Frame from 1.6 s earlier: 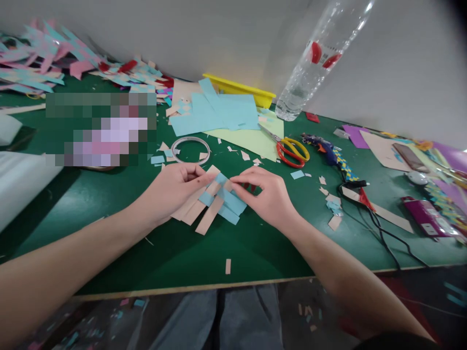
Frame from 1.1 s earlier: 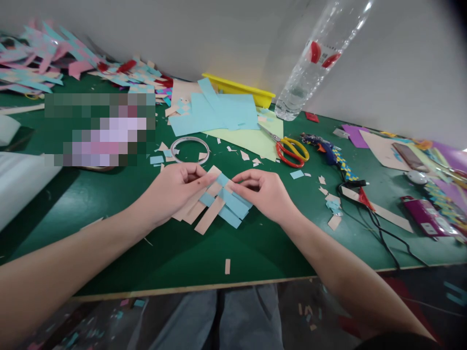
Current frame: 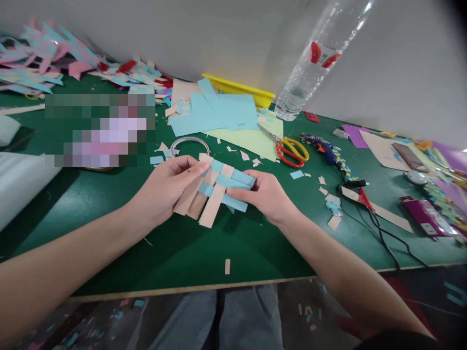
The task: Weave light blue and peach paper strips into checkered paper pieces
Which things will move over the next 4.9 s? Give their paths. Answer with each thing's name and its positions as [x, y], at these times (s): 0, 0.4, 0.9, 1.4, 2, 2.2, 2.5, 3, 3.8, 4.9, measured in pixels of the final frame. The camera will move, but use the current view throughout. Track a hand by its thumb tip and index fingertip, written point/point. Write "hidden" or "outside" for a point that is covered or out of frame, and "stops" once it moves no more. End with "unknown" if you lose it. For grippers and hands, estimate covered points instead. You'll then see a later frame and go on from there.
light blue and peach woven paper piece: [213, 189] [221, 188] [226, 171] [227, 175] [224, 179] [223, 179] [223, 181] [222, 181] [222, 180] [222, 186]
left hand: [210, 164]/[201, 177] [219, 174]/[215, 174] [215, 171]/[202, 177] [220, 184]/[213, 182] [212, 175]/[209, 179] [213, 175]/[209, 177] [212, 179]/[216, 176] [211, 177]/[211, 181] unknown
right hand: [226, 192]/[234, 189] [235, 182]/[235, 177] [236, 179]/[237, 174] [237, 183]/[234, 183] [236, 185]/[235, 185] [240, 182]/[237, 184] [240, 183]/[237, 185] [238, 184]/[235, 186] [237, 184]/[236, 187] [234, 188]/[233, 195]

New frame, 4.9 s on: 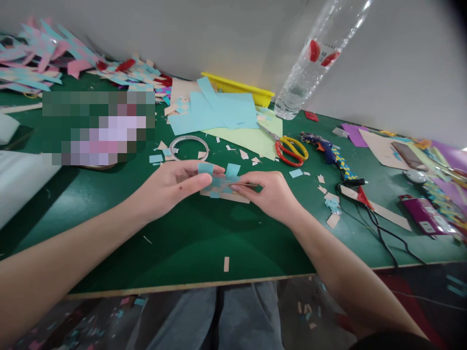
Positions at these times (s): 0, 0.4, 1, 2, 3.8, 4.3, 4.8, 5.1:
light blue and peach woven paper piece: [220, 184] [215, 189] [210, 183] [214, 175] [219, 176] [222, 184] [222, 182] [227, 184]
left hand: [217, 181]/[224, 174] [224, 194]/[225, 186] [215, 174]/[214, 175] unknown
right hand: [233, 186]/[232, 193] [225, 196]/[227, 201] [229, 190]/[227, 190] [240, 176]/[236, 179] [243, 176]/[240, 177] [235, 184]/[236, 184] [235, 184]/[237, 182] [234, 182]/[242, 165]

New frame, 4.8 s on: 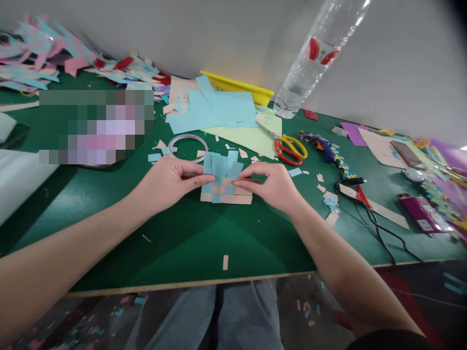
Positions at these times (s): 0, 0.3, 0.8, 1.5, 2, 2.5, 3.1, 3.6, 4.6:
light blue and peach woven paper piece: [222, 181] [226, 182] [227, 188] [227, 187] [226, 186] [223, 188] [223, 186] [215, 178] [208, 171]
left hand: [215, 178]/[200, 191] [217, 181]/[207, 195] [216, 184]/[222, 186] [222, 187]/[220, 190] [220, 185]/[214, 192] [221, 188]/[219, 188] [226, 192]/[222, 187] [220, 188]/[203, 195] [219, 185]/[216, 177]
right hand: [234, 183]/[237, 180] [233, 181]/[241, 164] [234, 181]/[233, 180] [235, 179]/[234, 181] [230, 189]/[237, 157] [226, 187]/[232, 189] [228, 181]/[233, 183] [229, 188]/[229, 182] [224, 185]/[238, 197]

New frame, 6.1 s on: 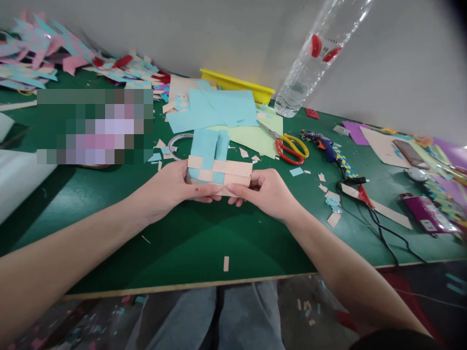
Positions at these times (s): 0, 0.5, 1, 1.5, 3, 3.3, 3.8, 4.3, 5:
light blue and peach woven paper piece: [214, 167] [213, 166] [213, 166] [211, 166] [206, 188] [207, 189] [207, 190] [208, 185] [206, 185]
left hand: [222, 188]/[220, 175] [218, 191]/[217, 175] [216, 191]/[213, 176] [216, 191]/[216, 181] [219, 178]/[208, 182] [217, 178]/[201, 187] [215, 179]/[202, 187] unknown
right hand: [226, 192]/[226, 192] [226, 188]/[231, 198] [224, 195]/[228, 195] [225, 196]/[227, 195] [222, 200]/[241, 205] [225, 192]/[246, 204] [225, 194]/[242, 205] [229, 188]/[234, 197] [225, 195]/[236, 198]

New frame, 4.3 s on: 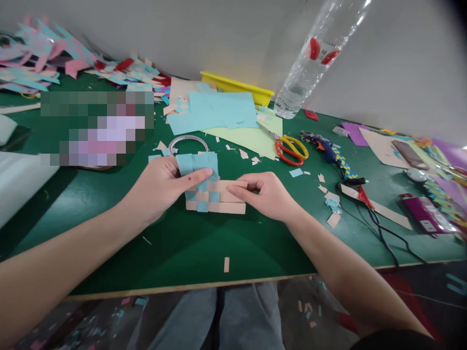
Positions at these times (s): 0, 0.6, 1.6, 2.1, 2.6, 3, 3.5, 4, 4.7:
light blue and peach woven paper piece: [208, 187] [207, 186] [207, 178] [208, 178] [214, 179] [219, 184] [219, 188] [222, 185] [223, 185]
right hand: [229, 189]/[234, 199] [226, 196]/[236, 199] [224, 200]/[223, 193] [224, 199]/[225, 195] [234, 181]/[232, 181] [230, 185]/[227, 185] [229, 185]/[228, 186] [230, 184]/[233, 188] [232, 183]/[232, 183]

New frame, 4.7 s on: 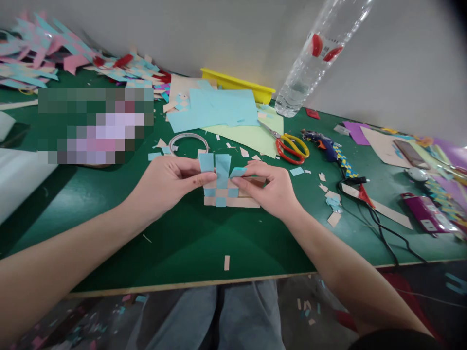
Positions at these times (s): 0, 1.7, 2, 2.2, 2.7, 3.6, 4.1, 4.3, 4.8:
light blue and peach woven paper piece: [223, 183] [228, 180] [228, 185] [229, 188] [226, 176] [230, 173] [227, 174] [225, 171] [223, 170]
left hand: [217, 177]/[214, 185] [222, 190]/[219, 189] unknown
right hand: [233, 181]/[232, 181] [238, 178]/[239, 180] [232, 185]/[234, 183] [229, 189]/[228, 184] [238, 177]/[239, 178] [240, 173]/[239, 174] [236, 177]/[238, 176] [239, 175]/[238, 173] [243, 172]/[240, 169]

